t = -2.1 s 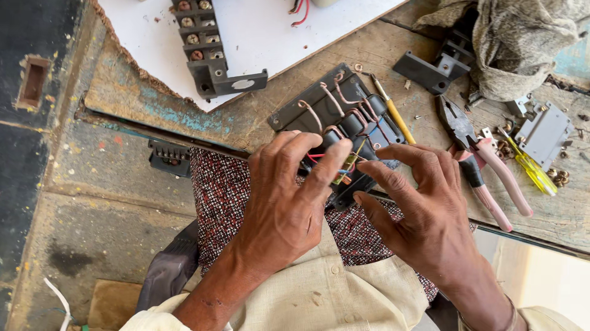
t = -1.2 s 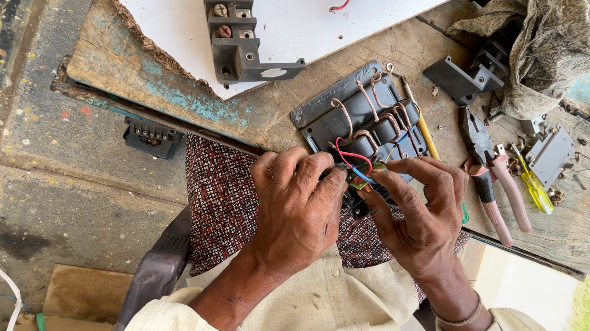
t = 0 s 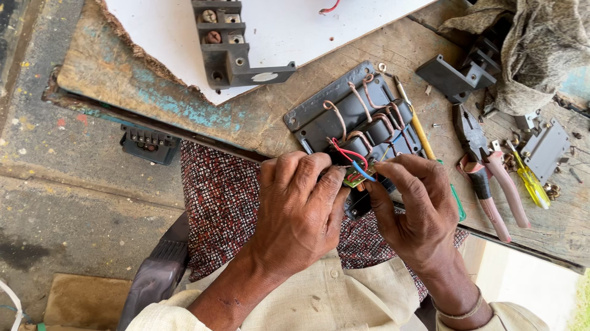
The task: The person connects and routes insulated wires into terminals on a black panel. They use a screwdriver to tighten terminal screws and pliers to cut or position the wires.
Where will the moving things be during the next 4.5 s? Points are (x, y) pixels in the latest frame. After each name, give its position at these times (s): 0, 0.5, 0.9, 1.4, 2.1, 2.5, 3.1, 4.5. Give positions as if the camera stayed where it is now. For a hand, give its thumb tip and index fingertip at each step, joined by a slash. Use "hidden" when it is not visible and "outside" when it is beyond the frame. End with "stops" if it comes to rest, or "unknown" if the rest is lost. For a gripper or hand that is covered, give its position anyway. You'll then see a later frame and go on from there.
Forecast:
black metal panel with coils and wires: (353, 135) (353, 135) (353, 135) (353, 135) (353, 135) (360, 133) (386, 130) (353, 65)
small green circuit board: (358, 176) (361, 174) (361, 172) (361, 170) (363, 173) (370, 168) (364, 117) hidden
left hand: (349, 195)/(342, 168) (347, 191)/(344, 165) (347, 190)/(345, 169) (347, 190)/(345, 169) (350, 190)/(347, 168) (337, 205)/(363, 178) (337, 160)/(375, 135) (343, 107)/(332, 72)
right hand: (367, 183)/(382, 163) (379, 177)/(390, 159) (381, 175)/(386, 162) (386, 165)/(395, 157) (369, 223)/(374, 198) (361, 215)/(371, 196) (410, 182)/(455, 161) (362, 117)/(352, 104)

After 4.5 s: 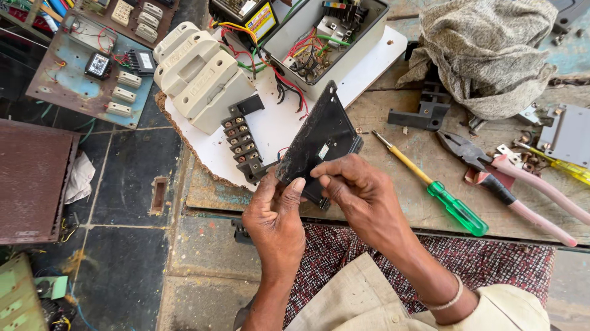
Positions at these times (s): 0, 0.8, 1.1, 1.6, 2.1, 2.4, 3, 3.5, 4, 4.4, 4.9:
black metal panel with coils and wires: (319, 147) (321, 144) (320, 145) (319, 145) (328, 154) (348, 156) (353, 149) (350, 149) (349, 148) (352, 150) (369, 153)
small green circuit board: hidden hidden hidden hidden (297, 164) (306, 167) (295, 166) (294, 169) (291, 169) (293, 175) (313, 184)
left hand: (301, 180)/(291, 161) (299, 191)/(304, 175) (303, 185)/(299, 173) (303, 183)/(298, 172) (308, 191)/(304, 176) (315, 197)/(310, 181) (303, 193)/(297, 181) (300, 193)/(296, 184) (292, 189)/(296, 185) (291, 195)/(300, 190) (304, 197)/(307, 174)
right hand: (322, 181)/(314, 174) (324, 185)/(320, 175) (323, 186)/(320, 177) (318, 192)/(317, 182) (319, 196)/(321, 188) (332, 203)/(334, 193) (336, 203)/(338, 191) (336, 202)/(336, 191) (341, 203)/(343, 193) (343, 204)/(346, 193) (347, 212)/(358, 194)

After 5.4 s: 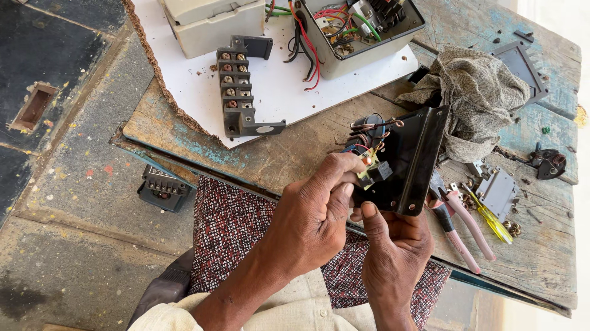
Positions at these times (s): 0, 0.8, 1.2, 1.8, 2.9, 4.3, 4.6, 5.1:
small green circuit board: (370, 169) (359, 173) (357, 169) (367, 168) (372, 168) (374, 162) stops
left hand: (351, 184)/(358, 167) (361, 197)/(357, 154) (351, 190)/(357, 154) (367, 194)/(365, 165) (362, 192)/(366, 148) (369, 179)/(368, 154) (368, 175)/(366, 151) (369, 183)/(371, 148)
right hand: (367, 209)/(379, 195) (364, 213)/(377, 199) (363, 213)/(374, 200) (360, 213)/(370, 199) (356, 214)/(370, 193) stops

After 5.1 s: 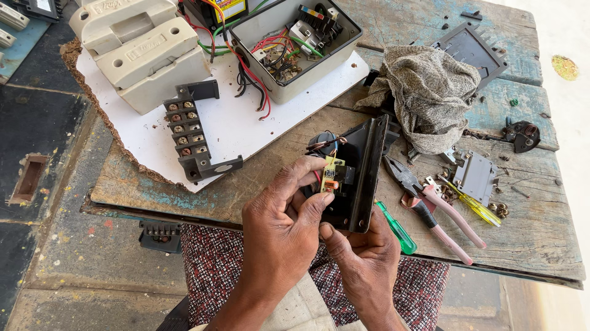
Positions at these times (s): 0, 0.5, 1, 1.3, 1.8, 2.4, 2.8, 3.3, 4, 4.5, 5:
black metal panel with coils and wires: (352, 173) (354, 172) (354, 173) (353, 173) (354, 173) (351, 174) (352, 179) (357, 181) (359, 193) stops
small green circuit board: (332, 176) (330, 177) (329, 178) (330, 178) (334, 173) (326, 183) (333, 177) (344, 160) (359, 167) (368, 181) (358, 186)
left hand: (329, 198)/(323, 165) (323, 199)/(314, 170) (321, 199)/(313, 172) (323, 200)/(316, 171) (317, 185)/(317, 157) (311, 173)/(332, 167) (319, 159)/(334, 161) (327, 153)/(340, 149) (341, 157)/(351, 148) (349, 179)/(362, 163) (340, 188)/(350, 171)
right hand: (326, 229)/(339, 202) (326, 228)/(340, 200) (326, 229)/(339, 203) (325, 230)/(340, 204) (327, 229)/(340, 202) (328, 228)/(344, 202) (326, 228)/(339, 208) (326, 228)/(341, 203) (317, 235)/(326, 224) (317, 234)/(327, 226) (319, 230)/(325, 219)

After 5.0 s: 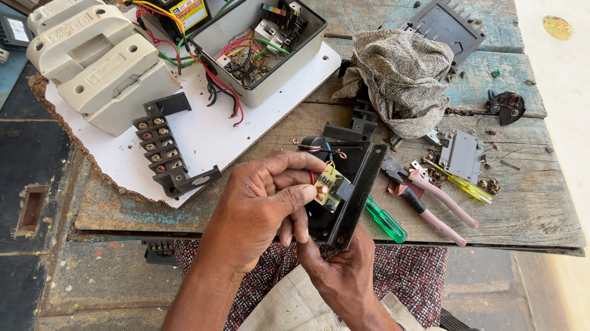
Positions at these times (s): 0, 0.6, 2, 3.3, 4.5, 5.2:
black metal panel with coils and wires: (341, 191) (343, 192) (293, 172) (323, 203) (297, 194) (290, 191)
small green circuit board: (329, 187) (326, 189) (263, 159) (316, 211) (292, 198) (302, 207)
left hand: (310, 191)/(321, 171) (310, 199)/(320, 172) (241, 163)/(252, 139) (324, 235)/(309, 200) (292, 218)/(282, 184) (310, 225)/(294, 197)
right hand: (300, 234)/(306, 221) (300, 232)/(308, 220) (301, 221)/(306, 210) (360, 222)/(356, 217) (335, 216)/(341, 229) (325, 231)/(331, 203)

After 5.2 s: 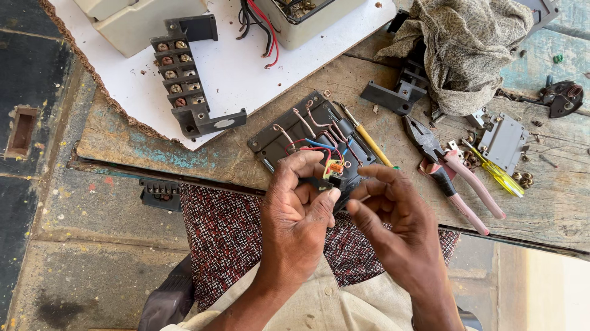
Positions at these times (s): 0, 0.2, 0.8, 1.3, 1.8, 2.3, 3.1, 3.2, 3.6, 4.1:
small green circuit board: (331, 173) (347, 186) (359, 182) (354, 179) (344, 182) (329, 182) stops
left hand: (337, 194)/(323, 160) (349, 205)/(336, 166) (326, 193)/(329, 152) (310, 165)/(315, 161) (307, 178)/(300, 161) (322, 198)/(309, 186) (321, 199)/(317, 182) (318, 198)/(315, 182) (317, 203)/(303, 181) (317, 201)/(300, 181)
right hand: (351, 203)/(360, 174) (339, 212)/(347, 166) (351, 200)/(343, 170) (353, 192)/(351, 174) (340, 190)/(340, 171) (339, 195)/(324, 178) (346, 192)/(338, 181) (343, 193)/(339, 181) stops

